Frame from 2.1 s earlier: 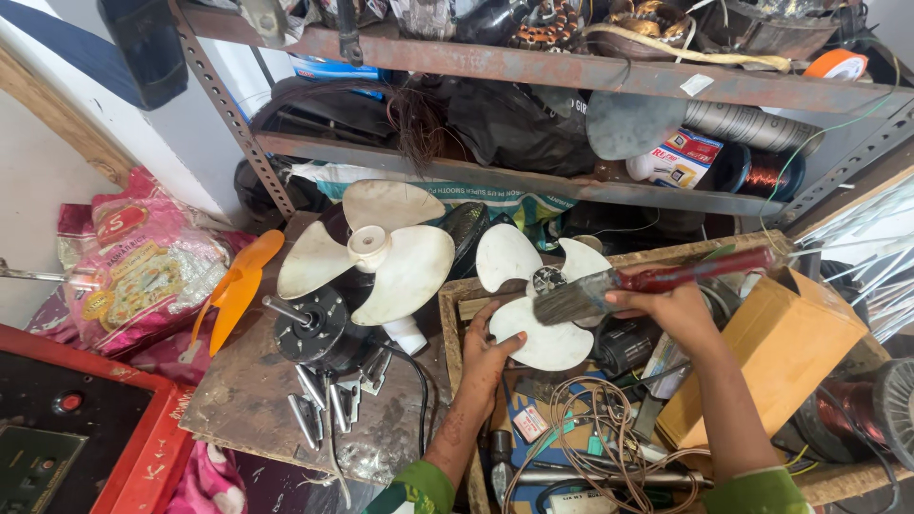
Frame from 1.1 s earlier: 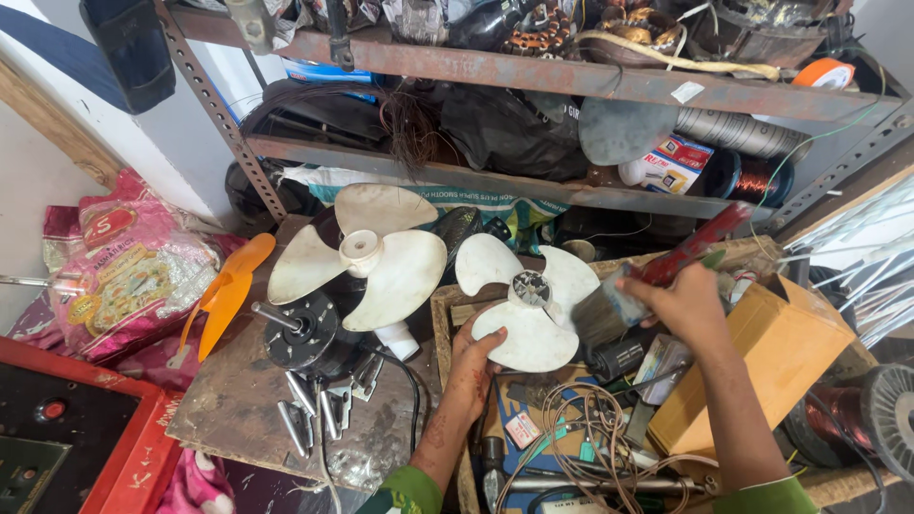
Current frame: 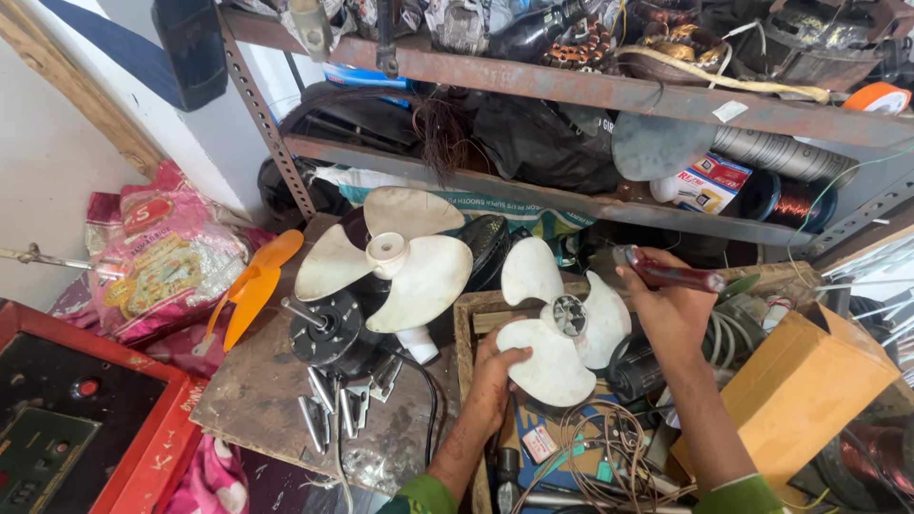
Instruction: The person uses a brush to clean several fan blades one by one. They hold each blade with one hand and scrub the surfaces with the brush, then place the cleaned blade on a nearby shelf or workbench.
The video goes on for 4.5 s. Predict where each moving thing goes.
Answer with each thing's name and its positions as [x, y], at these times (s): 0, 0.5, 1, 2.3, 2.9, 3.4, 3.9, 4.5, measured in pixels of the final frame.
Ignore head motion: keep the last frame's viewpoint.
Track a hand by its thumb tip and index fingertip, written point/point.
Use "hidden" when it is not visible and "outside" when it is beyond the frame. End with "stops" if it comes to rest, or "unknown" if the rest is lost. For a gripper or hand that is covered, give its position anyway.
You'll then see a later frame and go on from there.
red-handled paintbrush: [650, 270] [749, 279] [638, 282] [662, 263] [637, 281] [644, 297] [636, 296] [664, 277]
white three-blade fan propeller: [567, 316] [582, 332] [583, 349] [590, 351] [594, 351] [597, 362] stops
left hand: [529, 351]/[527, 319] [520, 356]/[535, 331] [531, 353]/[525, 327] [545, 358]/[540, 333] stops
right hand: [622, 272]/[638, 253] [713, 268]/[737, 260] [605, 285]/[623, 275] [625, 265]/[643, 253] [608, 281]/[624, 278] [614, 287]/[630, 283] [605, 288]/[623, 283] [626, 283]/[644, 275]

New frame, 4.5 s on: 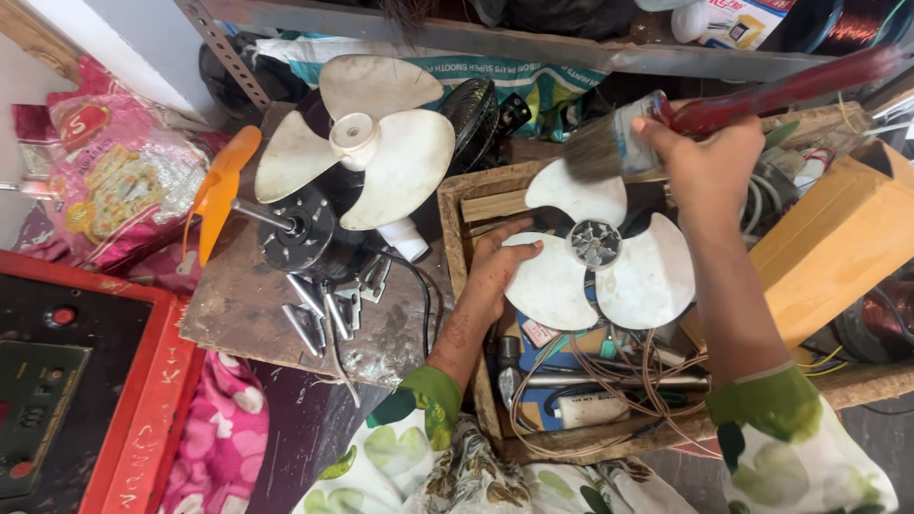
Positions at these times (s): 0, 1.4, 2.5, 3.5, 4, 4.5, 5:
red-handled paintbrush: [688, 121] [655, 238] [652, 259] [633, 209] [689, 156] [686, 165] [639, 317]
white three-blade fan propeller: [594, 243] [586, 242] [586, 260] [545, 177] [554, 191] [555, 187] [542, 179]
left hand: [539, 247]/[532, 222] [535, 248]/[530, 221] [533, 252]/[527, 222] [511, 229]/[492, 198] [512, 230]/[497, 201] [518, 236]/[505, 206] [500, 226]/[487, 194]
right hand: [635, 136]/[660, 123] [649, 223]/[658, 205] [624, 271]/[639, 253] [594, 227]/[598, 196] [643, 156]/[645, 125] [642, 162]/[664, 134] [616, 314]/[636, 282]

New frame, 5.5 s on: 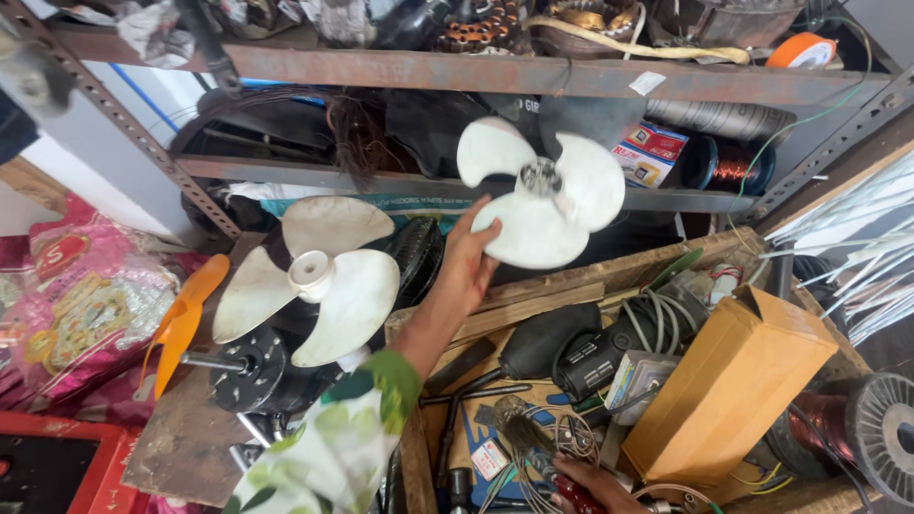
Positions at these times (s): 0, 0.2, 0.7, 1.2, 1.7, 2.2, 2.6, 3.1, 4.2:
red-handled paintbrush: [560, 478] [600, 433] [581, 187] [566, 166] [559, 176] [555, 200] [572, 222] [683, 234] [775, 293]
white three-blade fan propeller: [540, 178] [569, 130] [553, 116] [548, 113] [537, 113] [552, 138] [555, 179] [577, 173] [704, 284]
left hand: [499, 221]/[491, 199] [531, 170]/[518, 148] [543, 109]/[537, 95] [533, 141]/[517, 126] [507, 190]/[486, 184] [502, 221]/[490, 224] [511, 179]/[510, 196] [538, 185]/[535, 192] [686, 274]/[675, 283]
right hand: [554, 484]/[555, 455] [589, 430]/[592, 405] [585, 178]/[561, 147] [577, 150]/[560, 125] [572, 180]/[554, 142] [567, 209]/[545, 175] [587, 235]/[557, 201] [657, 225]/[673, 193] [733, 281]/[762, 250]

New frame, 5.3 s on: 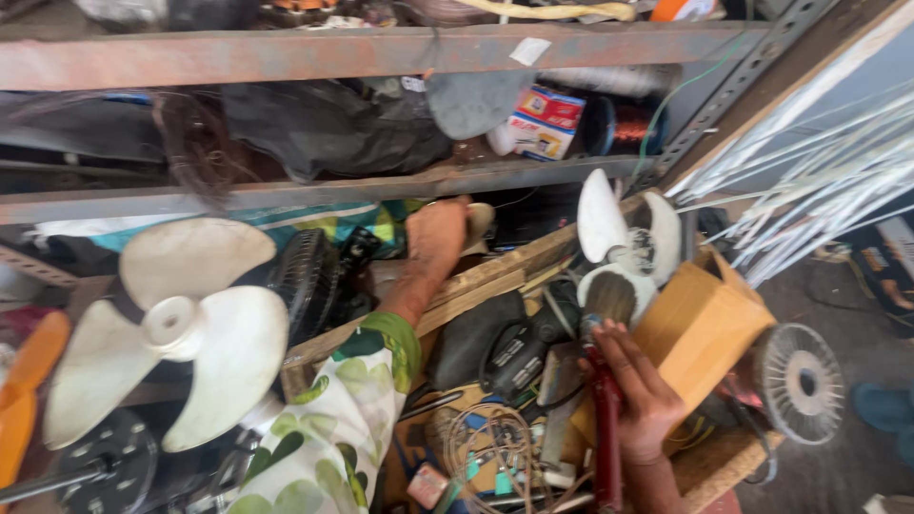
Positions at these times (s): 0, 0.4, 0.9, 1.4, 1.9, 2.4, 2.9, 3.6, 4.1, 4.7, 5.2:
red-handled paintbrush: [607, 378] [604, 367] [606, 354] [609, 342] [697, 334] [591, 302] [564, 313] [530, 276] [584, 293] [564, 325] [571, 343]
yellowed fan propeller with narrow curved blades: [476, 221] [477, 206] [397, 303] [299, 340] [448, 375] [454, 366] [442, 359] [442, 363] [444, 367] [438, 368] [428, 370]
left hand: [468, 207]/[464, 206] [455, 185]/[448, 183] [308, 286]/[312, 259] outside [261, 292]/[283, 289] [417, 357]/[345, 310] [434, 370]/[380, 329] [435, 369]/[428, 342] [440, 369]/[431, 346] [424, 360]/[421, 345] [422, 361]/[415, 346]
right hand: [586, 353]/[603, 326] [588, 346]/[602, 318] [584, 340]/[603, 307] [585, 331]/[601, 301] [664, 312]/[684, 288] [550, 305]/[560, 285] [523, 320]/[535, 298] [507, 291]/[526, 275] [545, 293]/[551, 274] [518, 328]/[531, 307] [526, 343]/[533, 323]

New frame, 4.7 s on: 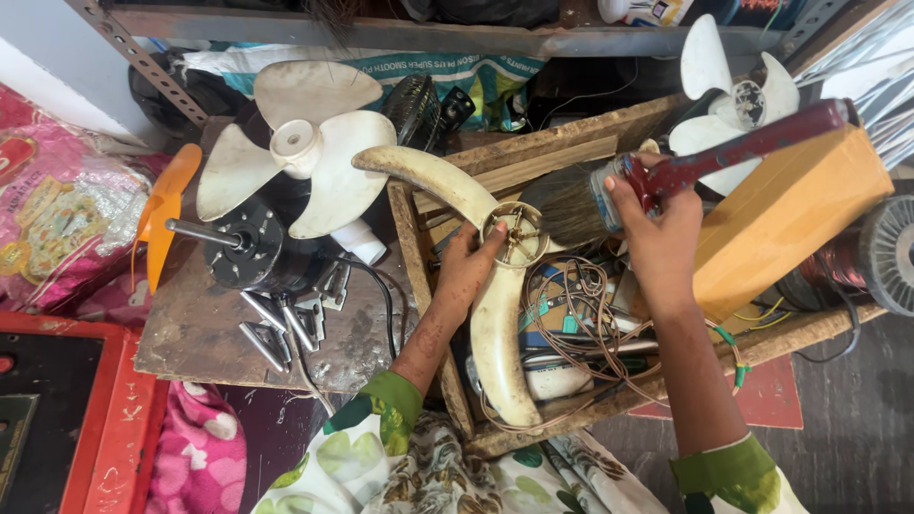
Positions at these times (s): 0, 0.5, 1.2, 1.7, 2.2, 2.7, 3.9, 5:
red-handled paintbrush: [660, 180] [663, 201] [667, 213] [666, 133] [623, 180] [628, 181] [591, 183] [516, 109]
left hand: [501, 224]/[497, 218] [500, 224]/[491, 216] [506, 230]/[497, 219] [507, 228]/[496, 215] [505, 225]/[496, 214] [504, 220]/[493, 212] [472, 200]/[497, 205] [482, 209]/[501, 212]
right hand: [609, 180]/[625, 162] [615, 197]/[623, 183] [622, 216]/[638, 197] [643, 137]/[665, 112] [586, 196]/[603, 178] [593, 195]/[593, 175] [546, 192]/[562, 163] [500, 131]/[519, 121]

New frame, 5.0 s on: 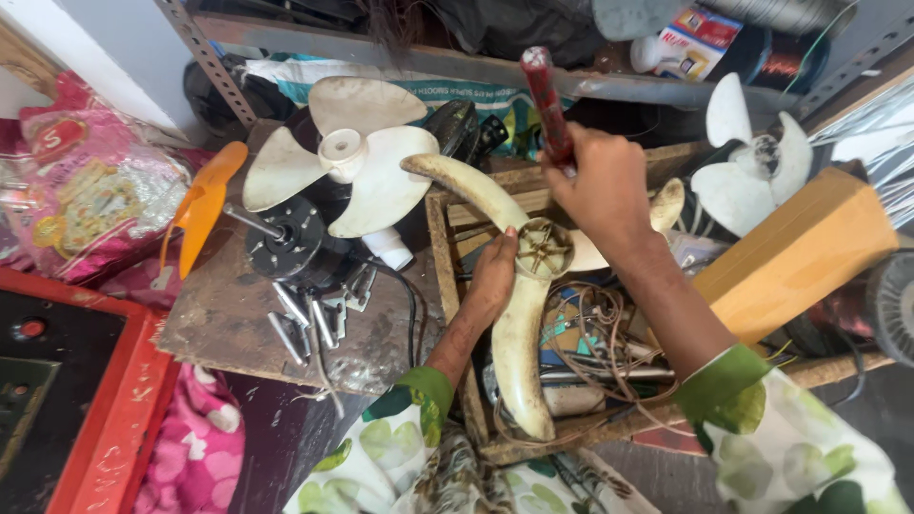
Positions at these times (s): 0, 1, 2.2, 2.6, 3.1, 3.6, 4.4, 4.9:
red-handled paintbrush: [557, 140] [572, 142] [606, 175] [587, 156] [559, 143] [559, 164] [582, 169] [548, 176]
yellowed fan propeller with narrow curved blades: [543, 248] [547, 249] [550, 307] stops
left hand: [509, 230]/[524, 235] [515, 228]/[527, 238] [550, 275]/[553, 283] [549, 274]/[545, 281] stops
right hand: [540, 158]/[558, 151] [547, 154]/[566, 147] [575, 209]/[579, 180] [558, 192]/[558, 161] [544, 141]/[531, 107] [542, 196]/[557, 174] [551, 201]/[558, 175] [532, 163]/[520, 140]

